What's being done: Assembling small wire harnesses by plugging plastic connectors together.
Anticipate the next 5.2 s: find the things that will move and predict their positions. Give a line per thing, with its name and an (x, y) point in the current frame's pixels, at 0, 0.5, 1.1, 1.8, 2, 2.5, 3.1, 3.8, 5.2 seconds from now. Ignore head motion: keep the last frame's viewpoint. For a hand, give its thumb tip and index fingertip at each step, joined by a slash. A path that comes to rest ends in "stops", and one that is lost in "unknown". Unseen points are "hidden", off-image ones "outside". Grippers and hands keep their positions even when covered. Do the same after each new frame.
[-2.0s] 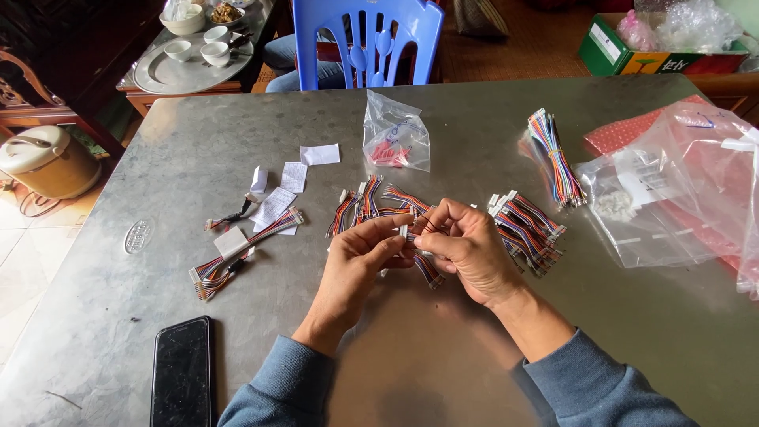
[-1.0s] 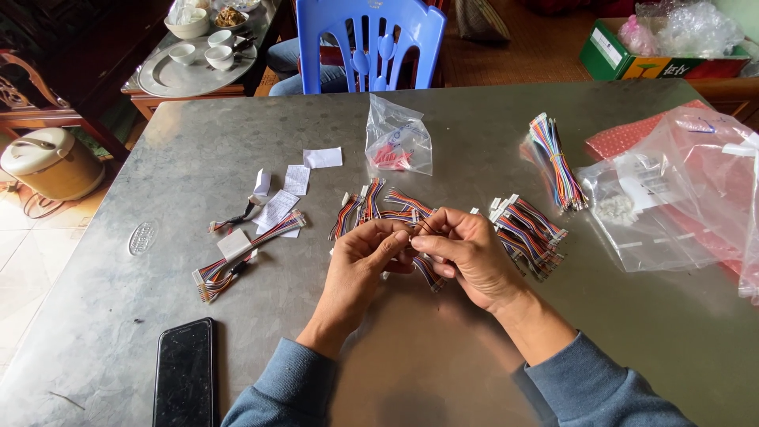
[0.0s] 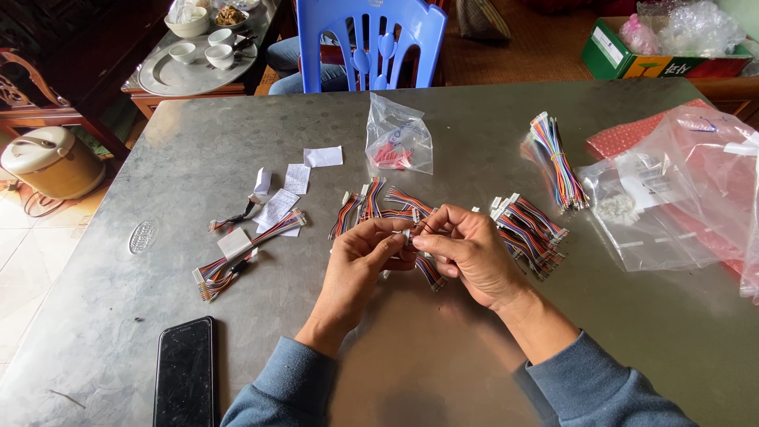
multicolored wire harness: (425, 225) (425, 227) (425, 228) (427, 228) (427, 228) (425, 229) (513, 213) (521, 219) hidden
small white plastic connector: (407, 235) (406, 235) (406, 235) (408, 235) (408, 236) (407, 236) (496, 196) (498, 203) hidden
multicolored wire harness: (426, 267) (426, 267) (426, 267) (426, 267) (426, 267) (426, 267) (426, 267) (423, 257) (450, 214)
left hand: (404, 236)/(412, 224) (402, 237)/(410, 226) (404, 236)/(412, 225) (407, 236)/(415, 225) (408, 236)/(416, 227) (403, 235)/(412, 226) (356, 216)/(350, 238) (386, 258)/(388, 248) (400, 254)/(411, 239)
right hand: (414, 242)/(426, 239) (415, 242)/(424, 240) (417, 246)/(429, 243) (420, 239)/(430, 238) (419, 243)/(430, 242) (415, 240)/(426, 240) (501, 206)/(507, 204) (438, 262)/(430, 257) (439, 199)/(436, 205)

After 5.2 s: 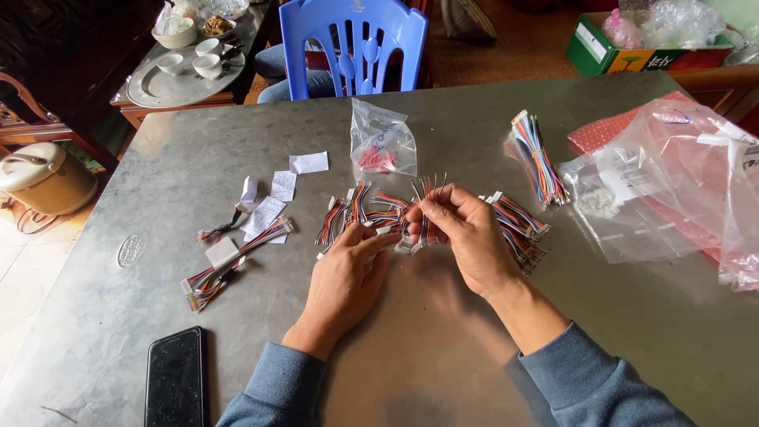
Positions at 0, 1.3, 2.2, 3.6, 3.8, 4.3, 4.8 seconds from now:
multicolored wire harness: (426, 216) (399, 226) (402, 225) (399, 229) (398, 228) (407, 226) (406, 228)
left hand: (384, 256)/(395, 241) (386, 236)/(387, 233) (375, 231)/(382, 220) (381, 236)/(388, 223) (384, 233)/(390, 227) (387, 242)/(390, 223) (387, 244)/(392, 220)
right hand: (420, 201)/(418, 207) (393, 238)/(394, 243) (394, 239)/(398, 239) (388, 246)/(392, 241) (393, 243)/(394, 240) (402, 243)/(407, 238) (404, 250)/(407, 244)

